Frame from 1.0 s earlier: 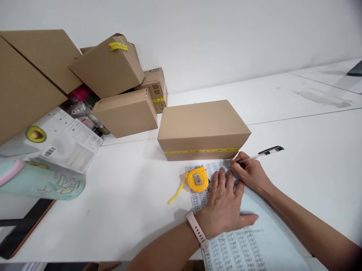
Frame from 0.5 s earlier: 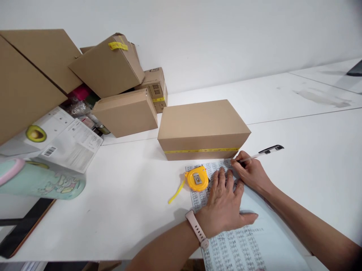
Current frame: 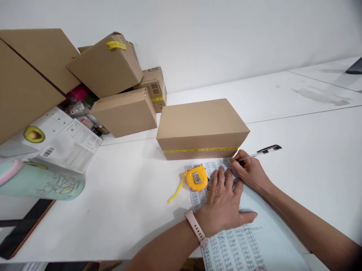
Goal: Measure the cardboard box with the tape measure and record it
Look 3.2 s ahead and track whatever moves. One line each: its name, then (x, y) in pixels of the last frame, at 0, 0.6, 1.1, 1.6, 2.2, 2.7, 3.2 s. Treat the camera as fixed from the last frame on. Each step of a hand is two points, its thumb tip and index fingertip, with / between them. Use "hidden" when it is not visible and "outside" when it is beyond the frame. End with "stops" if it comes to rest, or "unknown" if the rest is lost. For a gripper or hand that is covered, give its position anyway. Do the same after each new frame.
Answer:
black and white pen: (257, 154) (258, 153) (259, 152) (258, 153) (267, 160) (241, 185) (241, 185)
left hand: (259, 216)/(240, 177) (259, 216)/(240, 177) (259, 216)/(240, 177) (259, 216)/(240, 178) (259, 217)/(240, 179) (224, 181)/(225, 176) (219, 196)/(205, 174)
right hand: (231, 159)/(236, 164) (232, 160)/(236, 163) (232, 160)/(237, 163) (233, 159)/(237, 163) (237, 158)/(241, 163) (250, 161)/(241, 154) (243, 164)/(233, 174)

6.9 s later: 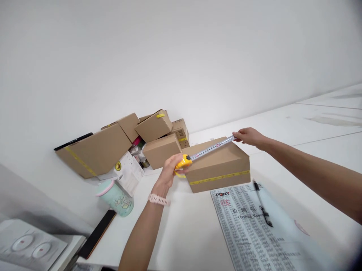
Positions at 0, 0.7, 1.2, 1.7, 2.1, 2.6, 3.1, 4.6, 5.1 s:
yellow tape measure: (184, 162) (226, 180) (225, 178) (226, 178) (227, 179) (180, 191) (184, 166) (211, 201) (242, 222)
cardboard box with yellow tape stripe: (217, 164) (217, 164) (217, 164) (217, 164) (217, 164) (217, 164) (219, 157) (218, 158) (219, 160)
left hand: (185, 155)/(185, 155) (217, 167)/(230, 173) (216, 167)/(229, 171) (217, 166)/(229, 170) (219, 165)/(230, 170) (179, 186)/(177, 181) (181, 161)/(183, 161) (208, 193)/(207, 184) (241, 214)/(237, 204)
right hand: (232, 134)/(235, 139) (218, 137)/(215, 139) (210, 139)/(209, 140) (210, 139)/(211, 142) (209, 141)/(209, 142) (254, 143)/(245, 141) (232, 131)/(233, 135) (227, 132)/(223, 135) (229, 139)/(214, 137)

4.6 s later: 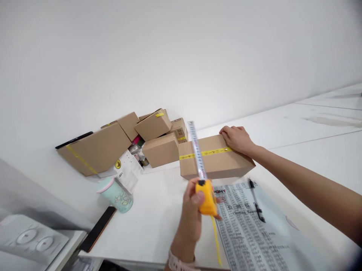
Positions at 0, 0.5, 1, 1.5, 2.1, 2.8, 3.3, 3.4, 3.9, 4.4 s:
yellow tape measure: (206, 197) (234, 217) (243, 220) (226, 219) (208, 213) (235, 223) (197, 153) (195, 152) stops
black and white pen: (256, 201) (256, 201) (256, 201) (256, 201) (256, 201) (256, 201) (268, 211) (264, 196) (316, 183) (265, 172)
cardboard box with yellow tape stripe: (215, 157) (215, 158) (216, 159) (216, 160) (204, 163) stops
left hand: (202, 189)/(202, 181) (232, 209)/(230, 199) (245, 219)/(235, 202) (227, 223)/(217, 198) (209, 211)/(203, 197) (244, 236)/(217, 195) (202, 157)/(196, 146) (200, 154)/(195, 146) (251, 205)/(249, 195) (262, 221)/(248, 194)
right hand: (223, 132)/(220, 134) (225, 138)/(211, 136) (225, 138)/(211, 138) (215, 144)/(217, 138) (214, 165)/(211, 158) (238, 194)/(232, 196) (256, 189)/(249, 186) (263, 184)/(253, 182) (282, 165)/(280, 170) (244, 176)/(246, 178)

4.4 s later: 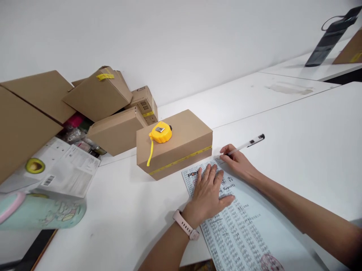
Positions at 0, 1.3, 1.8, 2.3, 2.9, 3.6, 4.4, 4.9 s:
right hand: (220, 154)/(221, 155) (219, 158)/(226, 162) (219, 158)/(226, 161) stops

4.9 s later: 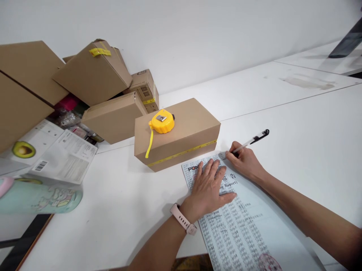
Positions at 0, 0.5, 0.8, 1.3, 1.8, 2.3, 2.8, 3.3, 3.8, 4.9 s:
yellow tape measure: (163, 121) (163, 121) (163, 121) (163, 121) (164, 118) (215, 149) (117, 141) (106, 143) (120, 138) (182, 186)
black and white pen: (247, 143) (248, 143) (254, 147) (230, 172) stops
right hand: (227, 153)/(233, 156) (227, 153)/(233, 156) (227, 150)/(232, 153) (242, 151)/(229, 140) (247, 143)/(238, 136) (254, 119)/(229, 144) (222, 78)/(221, 90) (199, 103)/(201, 114) (194, 107)/(197, 118) (170, 87)/(167, 99)

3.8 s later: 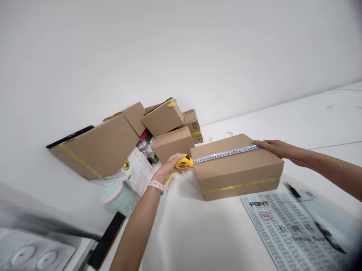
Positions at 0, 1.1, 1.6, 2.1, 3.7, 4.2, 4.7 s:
yellow tape measure: (184, 162) (268, 217) (271, 200) (284, 205) hidden hidden hidden
cardboard box with yellow tape stripe: (236, 167) (236, 167) (236, 167) (236, 167) (256, 172) (257, 174) (262, 176)
left hand: (185, 155)/(187, 157) (254, 190)/(282, 208) (259, 176)/(279, 191) (282, 187)/(280, 192) unknown
right hand: (252, 140)/(254, 150) (234, 127)/(225, 134) (224, 132)/(223, 143) (225, 131)/(219, 135) (279, 138)/(254, 131) (277, 144)/(247, 143) (273, 144)/(265, 132)

